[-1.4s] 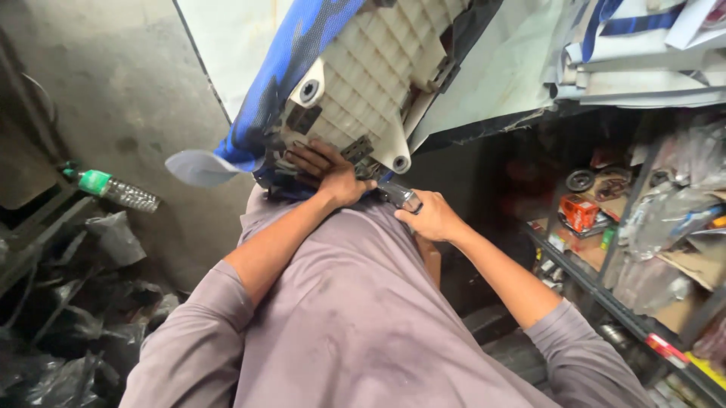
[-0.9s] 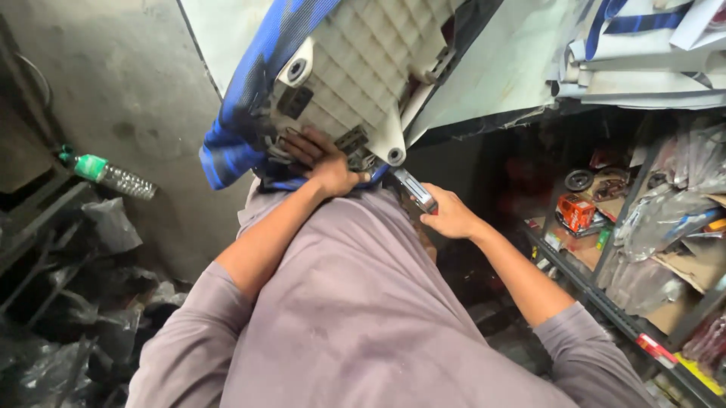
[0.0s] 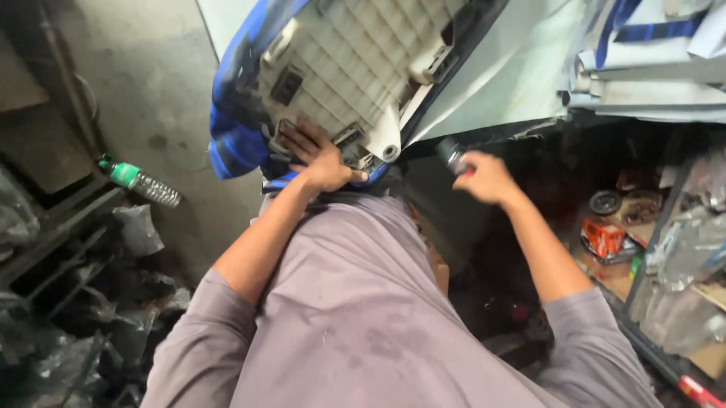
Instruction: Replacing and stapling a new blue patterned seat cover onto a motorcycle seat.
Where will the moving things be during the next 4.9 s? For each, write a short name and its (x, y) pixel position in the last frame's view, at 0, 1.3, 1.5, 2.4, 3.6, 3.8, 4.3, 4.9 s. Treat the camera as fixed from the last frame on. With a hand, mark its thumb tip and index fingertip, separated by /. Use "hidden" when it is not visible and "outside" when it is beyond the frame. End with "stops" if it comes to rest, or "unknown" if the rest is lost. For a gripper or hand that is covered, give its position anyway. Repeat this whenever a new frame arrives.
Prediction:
motorcycle seat with blue camouflage cover: (346, 62) outside outside outside (312, 17) (309, 9) (327, 20) (331, 26)
metal staple gun: (456, 159) (478, 64) (478, 64) (478, 64) (478, 64) (478, 64) (478, 64) (451, 103)
left hand: (368, 172)/(297, 122) outside outside outside (344, 127)/(344, 124) (367, 144)/(345, 142) (354, 116)/(348, 118) (353, 120)/(340, 123)
right hand: (456, 184)/(459, 163) outside outside outside (348, 96)/(348, 93) (348, 93)/(348, 91) (374, 105)/(367, 89) (461, 132)/(449, 112)

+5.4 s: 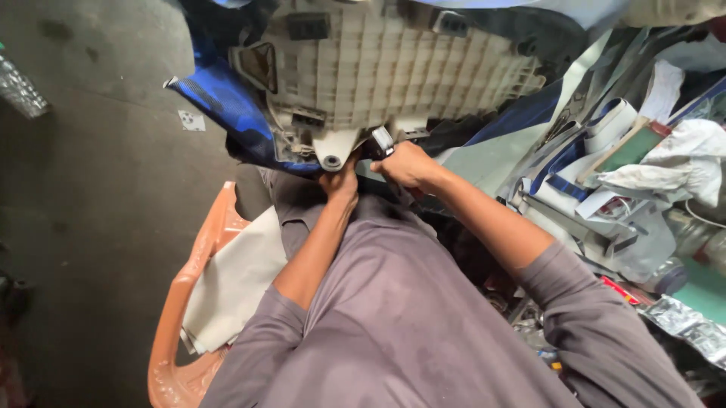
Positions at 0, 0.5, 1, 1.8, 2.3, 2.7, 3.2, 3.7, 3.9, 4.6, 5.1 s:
motorcycle seat with blue camouflage cover: (380, 74) (393, 72) (380, 71) (403, 73) (405, 78) (421, 74) (451, 65) (456, 67) (457, 55) (525, 106) (521, 74)
metal staple gun: (383, 150) (394, 177) (379, 156) (378, 159) (379, 184) (499, 201) (512, 198) (525, 194) stops
left hand: (355, 148)/(345, 143) (358, 148)/(352, 143) (352, 159)/(353, 151) (342, 146)/(342, 140) (347, 148)/(346, 143) (370, 152)/(353, 138) (447, 179)/(467, 143) (460, 148)/(466, 146) (469, 146)/(465, 147) (534, 138)/(523, 122) (547, 100)/(539, 89)
right hand: (372, 167)/(395, 179) (400, 199)/(396, 194) (377, 175)/(384, 180) (389, 185)/(383, 168) (386, 212)/(382, 187) (477, 210)/(510, 203) (505, 179)/(516, 186) (518, 184)/(529, 173) (553, 166)/(556, 165) (655, 153)/(659, 153) (555, 78)/(551, 100)

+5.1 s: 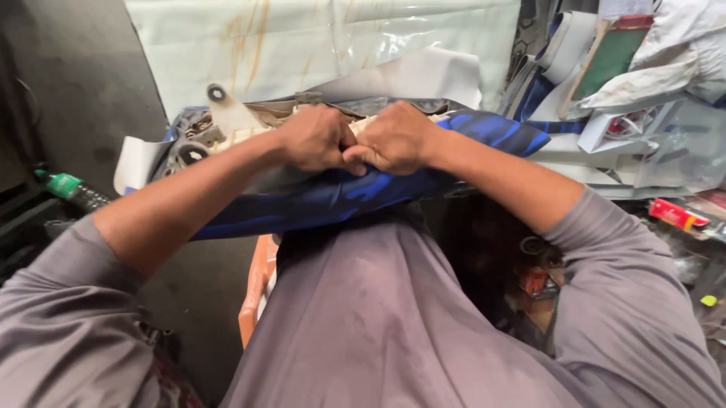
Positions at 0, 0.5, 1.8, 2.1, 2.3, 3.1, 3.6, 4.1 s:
motorcycle seat with blue camouflage cover: (323, 164) (303, 160) (307, 164) (304, 165) (307, 167) (336, 251) (316, 232) (330, 224)
left hand: (361, 174)/(356, 158) (371, 186)/(361, 142) (357, 168)/(351, 143) (365, 192)/(350, 124) (367, 177)/(354, 123) (382, 265)/(355, 255) (384, 269)/(382, 262) (418, 259)/(411, 258)
right hand: (349, 159)/(372, 163) (352, 81)/(388, 97) (360, 165)/(374, 131) (356, 145)/(374, 128) (366, 151)/(374, 131) (391, 252)/(379, 240) (400, 271)/(398, 257) (413, 255)/(406, 250)

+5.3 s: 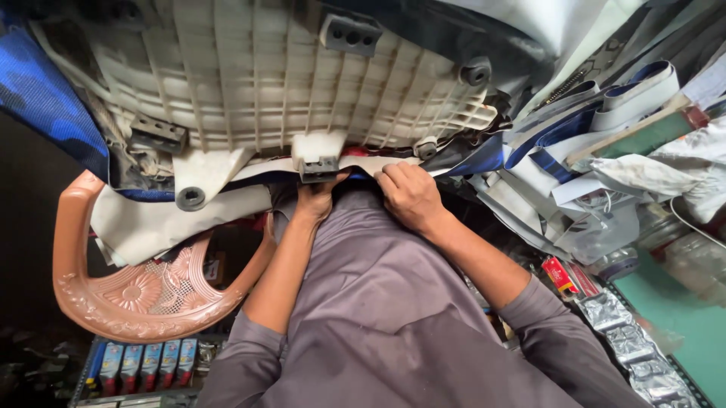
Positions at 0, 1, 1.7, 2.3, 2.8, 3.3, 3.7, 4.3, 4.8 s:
motorcycle seat with blue camouflage cover: (284, 79) (280, 70) (292, 62) (281, 70) (278, 63) (263, 62) (280, 42) (306, 47) (305, 44)
metal staple gun: hidden hidden hidden (442, 181) (380, 154) (372, 125) (391, 155) (381, 150) (381, 147)
left hand: (342, 176)/(333, 160) (364, 165)/(347, 148) (356, 139)/(345, 135) (351, 138)/(347, 129) (362, 132)/(352, 120) (364, 137)/(354, 122) (367, 121)/(361, 114) (350, 132)/(335, 116) (352, 126)/(349, 116)
right hand: (384, 185)/(378, 174) (366, 149)/(374, 150) (407, 146)/(446, 132) (431, 188)/(443, 176) (382, 175)/(388, 169) (374, 150)/(387, 153) (396, 181)/(396, 172) (390, 172)/(394, 178) (378, 167)/(384, 165)

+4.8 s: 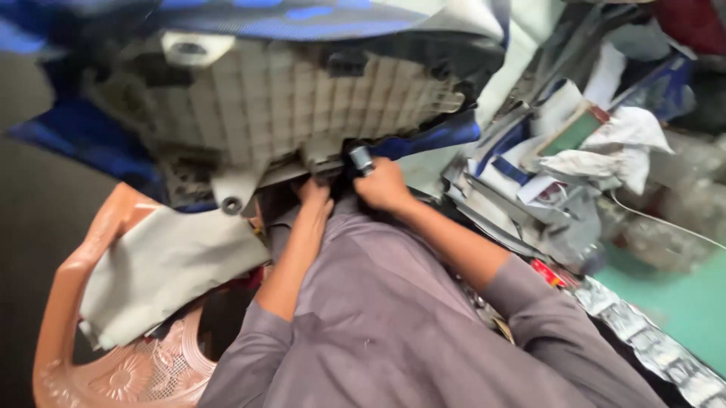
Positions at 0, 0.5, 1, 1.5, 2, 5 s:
motorcycle seat with blue camouflage cover: (278, 96) (291, 83) (281, 92) (278, 82) (268, 84) (301, 25)
metal staple gun: (361, 161) (362, 169) (356, 171) (348, 180) (303, 178) hidden
left hand: (329, 162)/(325, 154) (316, 162)/(316, 155) (306, 165)/(302, 159) (290, 159)/(293, 155) (287, 151)/(293, 150) outside/(173, 16)
right hand: (361, 179)/(366, 178) (367, 180)/(366, 185) (353, 188)/(359, 187) (342, 199)/(341, 191) (305, 197)/(308, 196) unknown

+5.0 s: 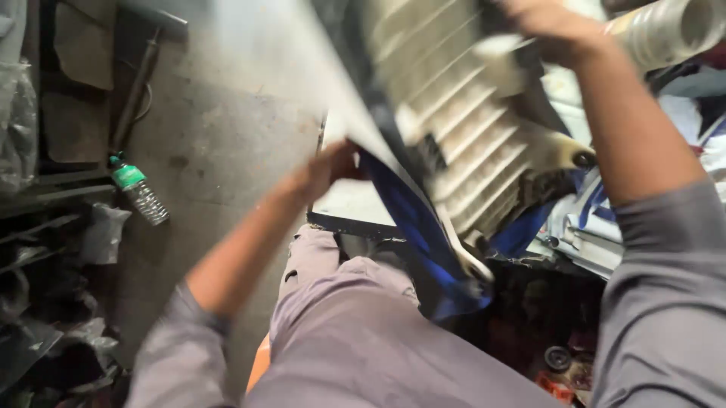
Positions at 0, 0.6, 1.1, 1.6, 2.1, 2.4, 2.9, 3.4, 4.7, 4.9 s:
motorcycle seat with blue camouflage cover: (459, 125) (346, 120) (337, 107) (354, 99) (371, 66) (373, 49) (377, 129) (379, 128) (342, 180) (354, 149)
left hand: (346, 143)/(371, 148) (342, 165)/(350, 178) (347, 110)/(316, 119) (347, 39)/(317, 53) (393, 58)/(343, 10) outside (374, 77)/(340, 76) (367, 84)/(331, 81) (379, 228)/(359, 205) (387, 218)/(375, 210)

